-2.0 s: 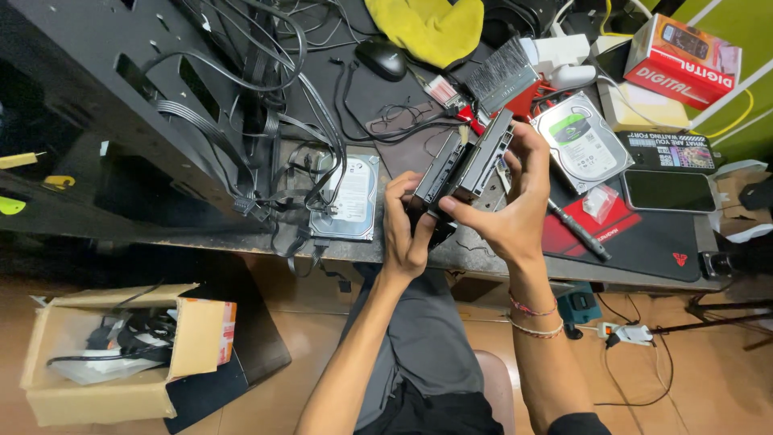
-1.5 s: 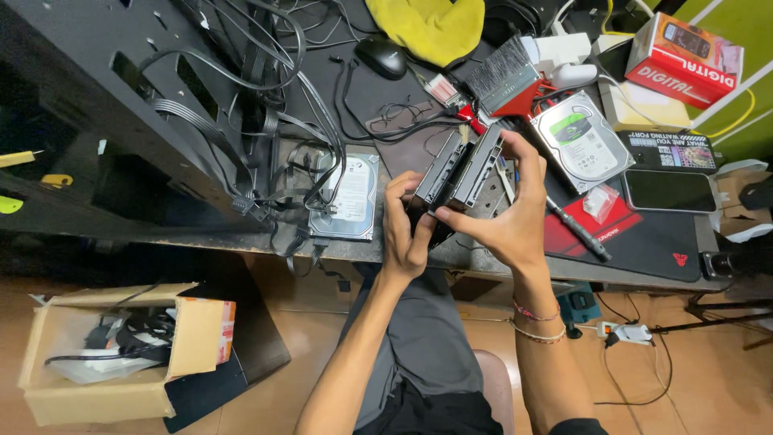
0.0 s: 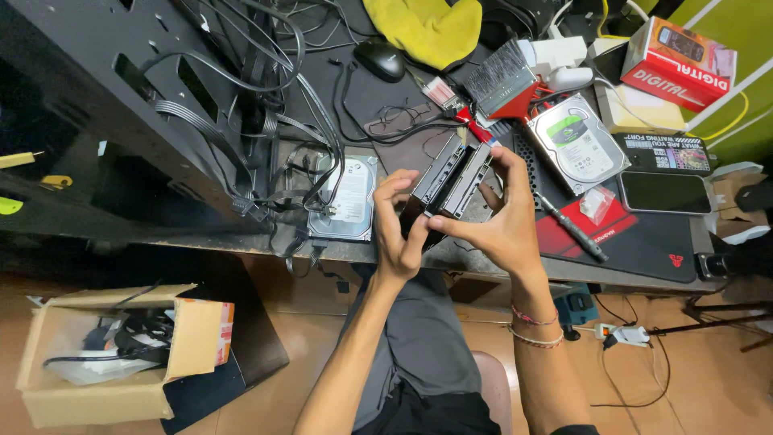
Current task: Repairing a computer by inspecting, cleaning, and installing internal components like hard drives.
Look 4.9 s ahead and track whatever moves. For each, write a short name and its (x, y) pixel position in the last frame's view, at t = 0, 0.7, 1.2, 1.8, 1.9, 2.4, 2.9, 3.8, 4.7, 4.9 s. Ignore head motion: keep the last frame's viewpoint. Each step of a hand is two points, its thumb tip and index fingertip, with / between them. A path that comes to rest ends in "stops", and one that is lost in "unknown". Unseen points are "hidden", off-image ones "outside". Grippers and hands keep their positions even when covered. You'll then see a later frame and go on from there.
black metal drive cage: (441, 193) (456, 182) (459, 183) (456, 180) (454, 182) (471, 173) (478, 174) (453, 170) (437, 200) (440, 199)
hard drive with green circuit board: (465, 182) (472, 178) (473, 180) (471, 178) (470, 175) (476, 171) (471, 172) (463, 174) (457, 195) (460, 191)
left hand: (423, 215)/(410, 184) (474, 205)/(455, 187) (471, 208)/(455, 187) (477, 200)/(456, 181) (474, 192)/(453, 179) (480, 201)/(452, 179) (461, 197)/(456, 187) (457, 203)/(430, 184) (440, 248)/(407, 197) (437, 246)/(409, 189)
right hand: (433, 226)/(491, 154) (446, 222)/(488, 156) (449, 219)/(491, 149) (445, 220)/(487, 148) (443, 219)/(487, 151) (444, 216)/(482, 148) (455, 223)/(483, 145) (469, 193)/(478, 142) (474, 202)/(461, 163) (471, 203)/(469, 160)

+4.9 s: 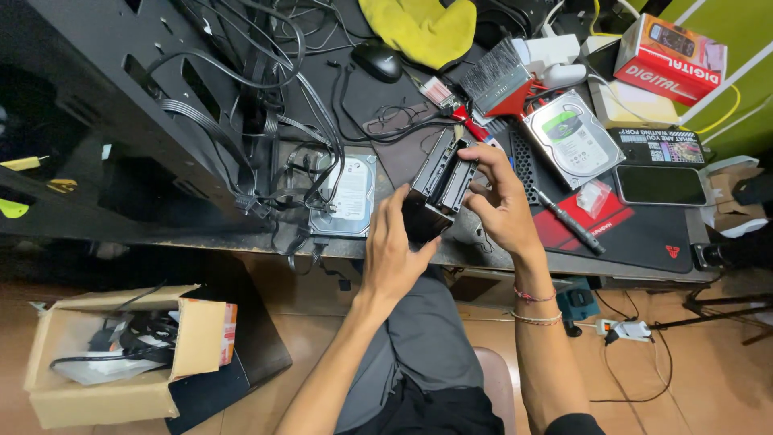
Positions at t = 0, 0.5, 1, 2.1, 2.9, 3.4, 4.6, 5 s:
black metal drive cage: (437, 193) (460, 176) (439, 182) (442, 181) (427, 168) (425, 170) (427, 181) (455, 175)
hard drive with green circuit board: (457, 185) (487, 160) (464, 171) (471, 178) (455, 164) (451, 165) (448, 180) (492, 171)
left hand: (435, 240)/(406, 184) (441, 224)/(434, 157) (432, 229)/(413, 164) (424, 228)/(415, 154) (412, 219)/(396, 142) (413, 217)/(399, 142) (412, 222)/(399, 151) (435, 210)/(439, 139)
right hand: (467, 197)/(464, 154) (484, 184)/(489, 155) (476, 180)/(478, 149) (475, 188)/(479, 157) (442, 181)/(462, 141) (437, 178)/(458, 139) (440, 195)/(457, 161) (489, 183)/(502, 158)

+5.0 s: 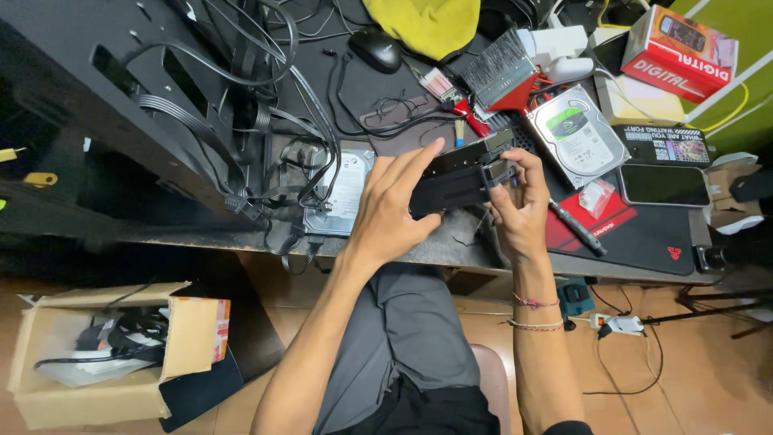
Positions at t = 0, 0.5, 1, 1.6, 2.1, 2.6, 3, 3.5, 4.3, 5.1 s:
black metal drive cage: (459, 176) (465, 174) (462, 173) (462, 174) (451, 170) (448, 156) (437, 152) (441, 162) (448, 170) (450, 172)
left hand: (437, 213)/(443, 140) (445, 205)/(454, 144) (438, 203)/(447, 142) (446, 207)/(400, 171) (421, 188)/(394, 171) (422, 190)/(391, 175) (410, 177)/(381, 166) (412, 191)/(380, 169) (415, 194)/(390, 166) (416, 193)/(392, 167)
right hand: (494, 185)/(508, 158) (505, 182)/(514, 157) (501, 177)/(510, 153) (513, 182)/(520, 160) (504, 188)/(514, 173) (496, 173)/(505, 155) (475, 179)/(486, 154) (468, 184)/(487, 160) (478, 200)/(491, 174) (483, 192)/(501, 167)

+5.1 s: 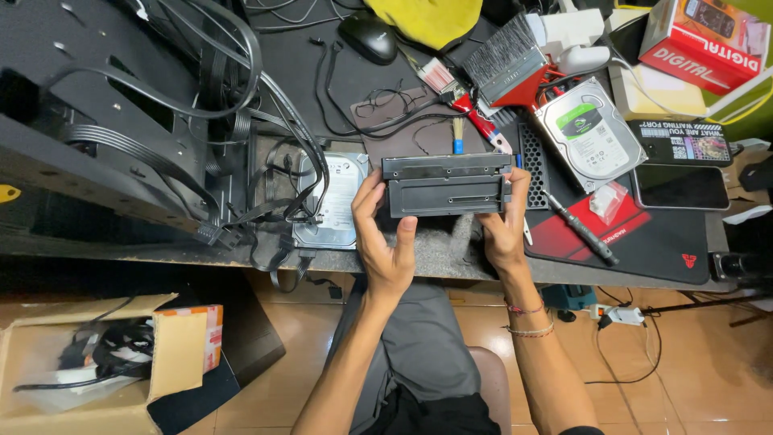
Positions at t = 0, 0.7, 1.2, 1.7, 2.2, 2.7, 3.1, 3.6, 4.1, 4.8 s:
black metal drive cage: (447, 186) (448, 188) (448, 189) (448, 191) (447, 191) (446, 193) (442, 184) (431, 152) (416, 149) (436, 155)
blue plastic hand tool: (460, 205) (460, 205) (460, 205) (460, 205) (460, 205) (460, 205) (460, 205) (460, 205) (464, 186) (504, 163)
left hand: (409, 216)/(381, 184) (409, 221)/(384, 190) (410, 222)/(385, 190) (409, 225)/(385, 193) (410, 223)/(384, 192) (424, 230)/(385, 191) (450, 214)/(383, 191) (426, 180)/(375, 171) (411, 181)/(368, 176) (418, 176)/(384, 165)
right hand: (483, 205)/(504, 177) (486, 211)/(505, 179) (487, 211)/(503, 179) (487, 208)/(501, 176) (491, 205)/(500, 176) (486, 211)/(496, 176) (483, 202)/(498, 168) (473, 201)/(488, 166) (463, 191)/(482, 166) (524, 187)/(527, 181)

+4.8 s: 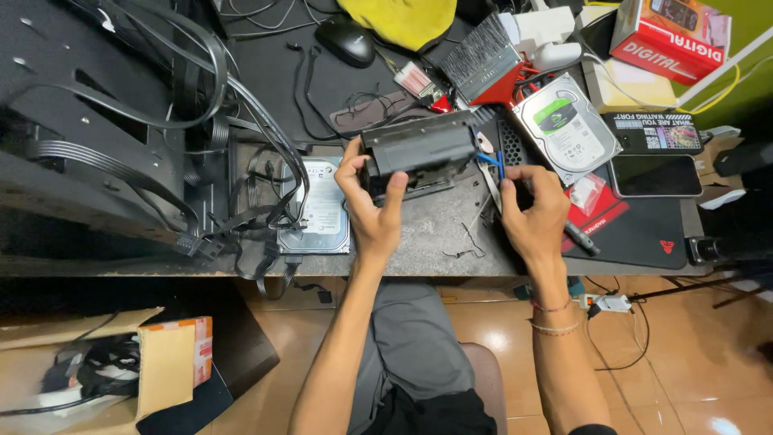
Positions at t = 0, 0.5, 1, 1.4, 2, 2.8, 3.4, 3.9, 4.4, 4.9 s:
silver tweezers: (490, 185) (490, 185) (490, 185) (490, 185) (490, 185) (510, 177) (538, 160) (530, 163) (535, 162) (541, 157)
left hand: (401, 176)/(367, 166) (392, 171)/(358, 154) (405, 178)/(362, 165) (484, 219)/(483, 215) (485, 198)/(486, 187) (489, 192)/(488, 192) (489, 197)/(488, 193) (493, 206)/(493, 202) (489, 208)/(498, 198) (496, 185)/(503, 172)
right hand: (506, 183)/(509, 176) (507, 197)/(509, 198) (509, 196)/(509, 202) (508, 194)/(511, 202) (520, 191)/(523, 191) (532, 186)/(538, 182) (563, 184)/(549, 192) (540, 186)/(541, 189) stops

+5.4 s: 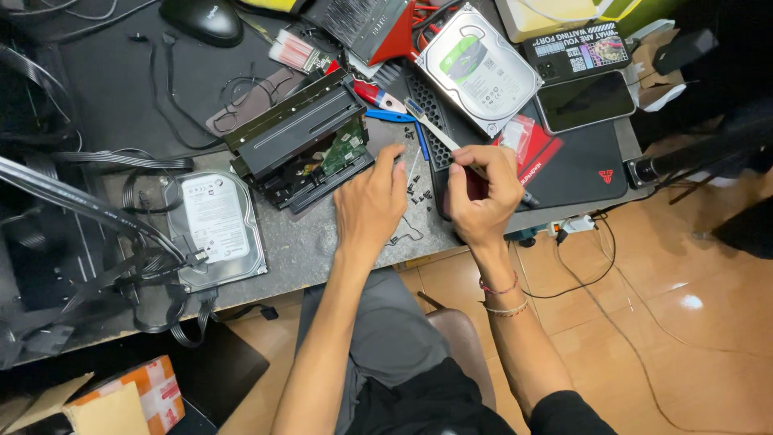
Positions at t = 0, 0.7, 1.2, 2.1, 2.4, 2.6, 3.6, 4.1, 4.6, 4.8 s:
gray precision screwdriver: (519, 193) (519, 193) (519, 193) (519, 193) (519, 193) (519, 193) (510, 187) (476, 209) (459, 227) (458, 225)
left hand: (402, 168)/(402, 149) (372, 171)/(377, 164) (401, 174)/(397, 162) (398, 175)/(393, 165) (396, 172)/(396, 168) (402, 174)/(396, 169) (422, 170)/(427, 156) (426, 175)/(422, 162) (424, 187)/(422, 173) (419, 182)/(419, 172)
right hand: (456, 161)/(457, 164) (425, 208)/(431, 210) (428, 173)/(428, 176) (409, 169)/(406, 163) (425, 163)/(413, 160) (431, 162)/(418, 162) (496, 179)/(496, 168) (477, 202)/(470, 187) (459, 218)/(451, 205) (458, 217)/(450, 205)

